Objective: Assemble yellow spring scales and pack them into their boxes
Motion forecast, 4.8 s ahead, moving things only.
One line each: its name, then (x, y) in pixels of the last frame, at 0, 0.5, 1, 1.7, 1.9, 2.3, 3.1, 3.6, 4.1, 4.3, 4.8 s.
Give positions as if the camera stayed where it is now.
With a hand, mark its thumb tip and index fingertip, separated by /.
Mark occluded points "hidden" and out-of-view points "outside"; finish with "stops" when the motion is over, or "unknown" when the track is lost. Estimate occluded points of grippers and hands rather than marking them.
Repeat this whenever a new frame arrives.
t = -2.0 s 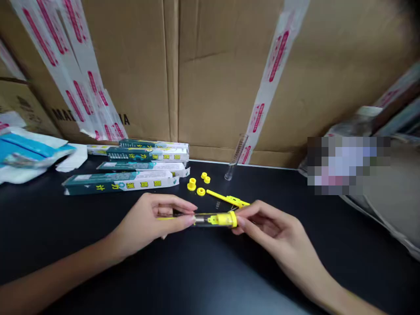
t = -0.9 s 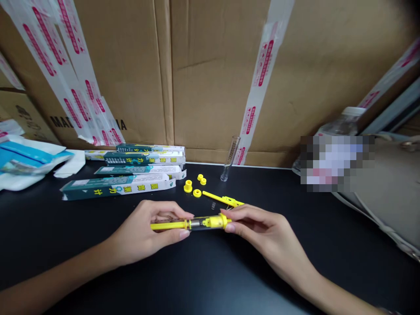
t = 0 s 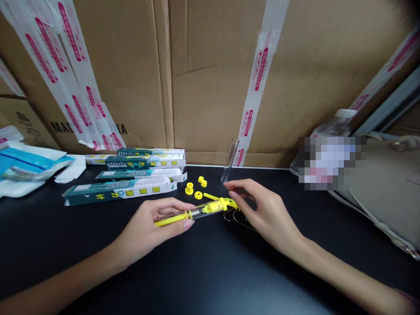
yellow spring scale with clear tube: (190, 215) (186, 214) (187, 214) (189, 220) (190, 222) (192, 225) (191, 220) (190, 222) (189, 212) stops
small yellow nut cap: (204, 184) (204, 182) (226, 202) (229, 210) (232, 215) (236, 219) (232, 214) (232, 215) (230, 204) (228, 208) (227, 205)
left hand: (195, 223)/(195, 212) (186, 205)/(192, 210) (187, 207)/(194, 211) (189, 209)/(195, 216) (191, 212)/(196, 218) (191, 213)/(197, 221) (190, 211)/(194, 217) (190, 211)/(194, 218) (188, 212)/(192, 203) (189, 217)/(192, 212) (186, 212)/(189, 212)
right hand: (231, 195)/(224, 188) (206, 184)/(207, 186) (229, 204)/(221, 195) (229, 209)/(225, 213) (229, 207)/(232, 228) (234, 207)/(241, 247) (230, 208)/(224, 213) (229, 207)/(234, 230) (233, 207)/(226, 202) (231, 206)/(226, 206) (230, 208)/(224, 198)

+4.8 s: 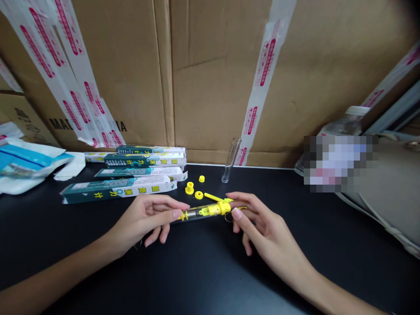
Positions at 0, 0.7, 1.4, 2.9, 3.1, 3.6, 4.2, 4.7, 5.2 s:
yellow spring scale with clear tube: (187, 215) (187, 215) (185, 219) (186, 220) (186, 219) (186, 224) (186, 223) (185, 217) (185, 220)
small yellow nut cap: (228, 207) (228, 207) (230, 217) (228, 221) (229, 217) (230, 225) (231, 223) (228, 215) (229, 219)
left hand: (185, 213)/(188, 213) (182, 210)/(192, 210) (179, 211)/(193, 214) (178, 216)/(187, 217) (177, 211)/(186, 215) (177, 208)/(187, 219) (178, 220)/(191, 218) (179, 213)/(191, 213) (178, 214)/(192, 216)
right hand: (231, 210)/(225, 199) (233, 207)/(224, 207) (231, 212)/(224, 217) (231, 216)/(227, 228) (230, 219)/(225, 220) (231, 217)/(232, 243) (230, 216)/(237, 244) (231, 219)/(227, 215) (230, 216)/(229, 233)

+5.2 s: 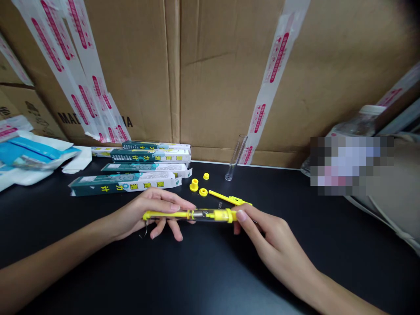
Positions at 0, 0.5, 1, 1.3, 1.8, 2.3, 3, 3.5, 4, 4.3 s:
yellow spring scale with clear tube: (190, 215) (190, 217) (191, 219) (190, 222) (191, 220) (192, 219) (193, 217) (193, 222) (191, 224) (190, 225)
small yellow nut cap: (234, 216) (234, 220) (235, 221) (237, 223) (236, 222) (237, 220) (237, 211) (234, 217) (232, 221) (228, 224)
left hand: (184, 209)/(197, 211) (185, 208)/(197, 214) (185, 201)/(191, 214) (186, 204)/(190, 217) (187, 205)/(191, 218) (188, 206)/(192, 216) (191, 213)/(201, 213) (192, 219)/(201, 217) (194, 222)/(200, 220) (192, 234)/(203, 211)
right hand: (235, 213)/(234, 230) (235, 217)/(242, 240) (234, 221)/(234, 234) (236, 219)/(239, 244) (235, 214)/(235, 228) (240, 211)/(240, 238) (236, 214)/(231, 213) (234, 218)/(227, 215) (233, 221)/(225, 218) (229, 227)/(224, 224)

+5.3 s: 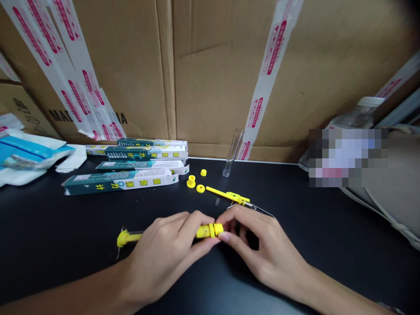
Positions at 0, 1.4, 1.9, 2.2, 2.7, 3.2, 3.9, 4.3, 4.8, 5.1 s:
yellow spring scale with clear tube: (171, 234) (169, 235) (169, 235) (170, 235) (170, 235) (168, 236) (176, 230) (176, 228) (173, 227) (171, 222)
small yellow nut cap: (219, 230) (217, 233) (218, 234) (217, 233) (218, 235) (217, 233) (226, 227) (223, 225) (220, 223) (218, 216)
bent metal wire handle: hidden (257, 218) (257, 218) (257, 218) (257, 218) (257, 218) (257, 218) (275, 215) (226, 235) (219, 224)
left hand: (214, 237)/(211, 233) (215, 248)/(216, 224) (209, 244)/(203, 240) (206, 242)/(201, 239) (209, 244)/(203, 242) (211, 240)/(203, 239) (215, 231)/(217, 221) (214, 232)/(210, 221) (205, 228)/(209, 227) (210, 232)/(210, 212)
right hand: (219, 230)/(217, 234) (217, 227)/(215, 240) (216, 238)/(210, 235) (212, 240)/(207, 230) (211, 241)/(204, 233) (224, 234)/(217, 208) (260, 225)/(261, 212) (265, 214)/(282, 216) (218, 221)/(220, 227) (222, 216)/(224, 223)

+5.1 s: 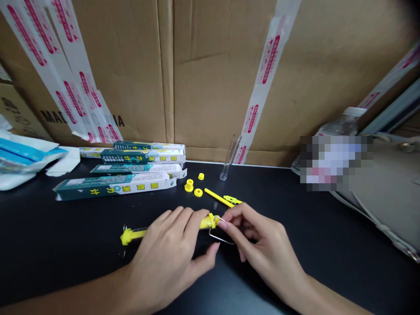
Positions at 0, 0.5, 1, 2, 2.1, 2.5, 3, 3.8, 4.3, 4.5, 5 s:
yellow spring scale with clear tube: (171, 228) (174, 233) (174, 235) (174, 239) (173, 238) (174, 240) (174, 239) (173, 234) (174, 235) (173, 235) (171, 239)
small yellow nut cap: (217, 220) (221, 228) (221, 232) (222, 233) (222, 232) (223, 236) (223, 236) (222, 228) (222, 233) (221, 235) (223, 239)
bent metal wire handle: (222, 230) (226, 237) (226, 238) (222, 238) (220, 239) (220, 244) (225, 244) (224, 239) (224, 240) (223, 243) (221, 246)
left hand: (209, 237)/(209, 217) (212, 238)/(211, 225) (215, 237)/(209, 233) (209, 240)/(211, 229) (210, 240)/(212, 226) (212, 241)/(214, 225) (217, 244)/(213, 234) (213, 244)/(213, 216) (228, 255)/(210, 231) (224, 250)/(206, 235) (226, 258)/(207, 239)
right hand: (222, 221)/(224, 228) (221, 225)/(215, 223) (220, 229)/(216, 236) (219, 233)/(216, 238) (218, 238)/(216, 239) (220, 235)/(219, 245) (220, 237)/(222, 246) (221, 228)/(214, 219) (221, 230)/(213, 229) (222, 232)/(217, 237) (224, 233)/(222, 248)

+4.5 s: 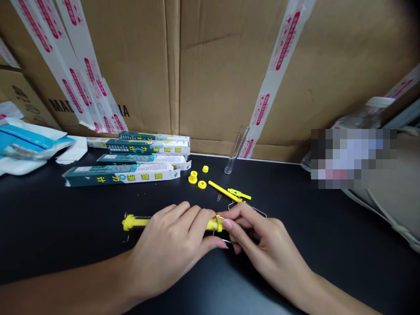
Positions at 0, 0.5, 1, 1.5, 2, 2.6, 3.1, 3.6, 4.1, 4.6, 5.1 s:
small yellow nut cap: (223, 225) (225, 229) (225, 230) (225, 230) (225, 231) (227, 235) (226, 230) (223, 229) (222, 229) (223, 230) (227, 226)
bent metal wire handle: (225, 231) (225, 234) (225, 236) (228, 230) (226, 234) (226, 240) (226, 234) (225, 230) (226, 230) (224, 233) (226, 231)
left hand: (225, 239)/(208, 225) (228, 247)/(209, 228) (229, 246)/(209, 228) (220, 241)/(207, 232) (227, 249)/(210, 227) (225, 246)/(214, 228) (225, 241)/(207, 230) (225, 240)/(205, 233) (223, 241)/(205, 233) (223, 242)/(205, 230) (220, 234)/(206, 234)
right hand: (224, 222)/(219, 227) (226, 223)/(224, 237) (227, 222)/(225, 239) (230, 221)/(222, 221) (227, 224)/(216, 220) (229, 227)/(233, 252) (230, 226)/(224, 240) (217, 231)/(214, 237) (215, 231)/(212, 236) (227, 221)/(215, 222) (234, 230)/(217, 222)

